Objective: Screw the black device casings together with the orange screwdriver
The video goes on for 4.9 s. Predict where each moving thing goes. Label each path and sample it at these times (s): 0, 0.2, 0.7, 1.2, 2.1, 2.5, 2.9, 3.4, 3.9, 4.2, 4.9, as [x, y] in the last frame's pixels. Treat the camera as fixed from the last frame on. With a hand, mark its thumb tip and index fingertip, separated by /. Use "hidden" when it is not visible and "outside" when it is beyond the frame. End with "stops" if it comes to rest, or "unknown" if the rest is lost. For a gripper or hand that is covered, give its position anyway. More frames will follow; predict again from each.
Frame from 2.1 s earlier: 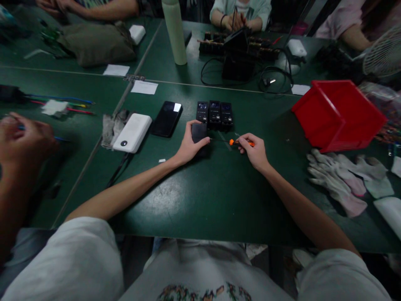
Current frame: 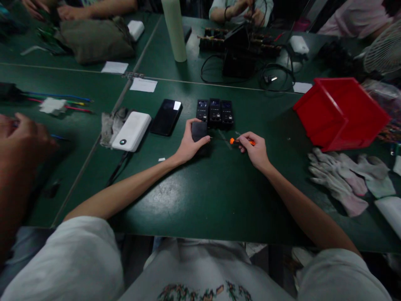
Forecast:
right hand: [240, 137]/[238, 141] [241, 137]/[238, 141] [241, 137]/[238, 141] [240, 138]/[238, 140] [242, 137]/[240, 139] [241, 140]/[245, 131] [244, 135]/[241, 138] [241, 140]/[244, 131] stops

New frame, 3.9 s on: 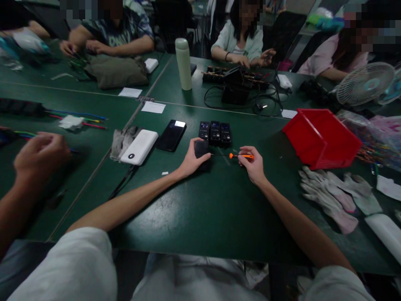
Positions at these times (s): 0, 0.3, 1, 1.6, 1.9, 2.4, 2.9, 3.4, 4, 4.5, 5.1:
left hand: [210, 155]/[203, 141] [210, 155]/[203, 141] [210, 155]/[203, 141] [200, 144]/[200, 139] [203, 147]/[201, 138] [208, 155]/[204, 141] [207, 153]/[204, 141] [206, 152]/[203, 139] [204, 150]/[204, 139] [207, 154]/[210, 143] [209, 163]/[212, 143]

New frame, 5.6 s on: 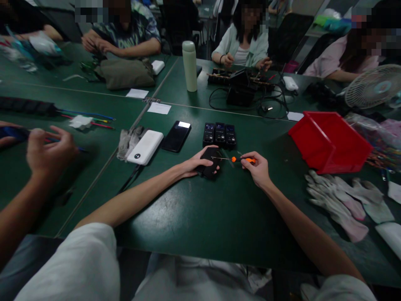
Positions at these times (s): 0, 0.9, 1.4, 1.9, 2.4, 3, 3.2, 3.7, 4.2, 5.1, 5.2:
left hand: [213, 164]/[218, 147] [208, 152]/[211, 147] [209, 153]/[212, 148] [211, 153]/[212, 147] [208, 151]/[213, 148] [207, 150]/[214, 151] [209, 150]/[212, 149] [209, 150]/[213, 148] [210, 151]/[213, 149] stops

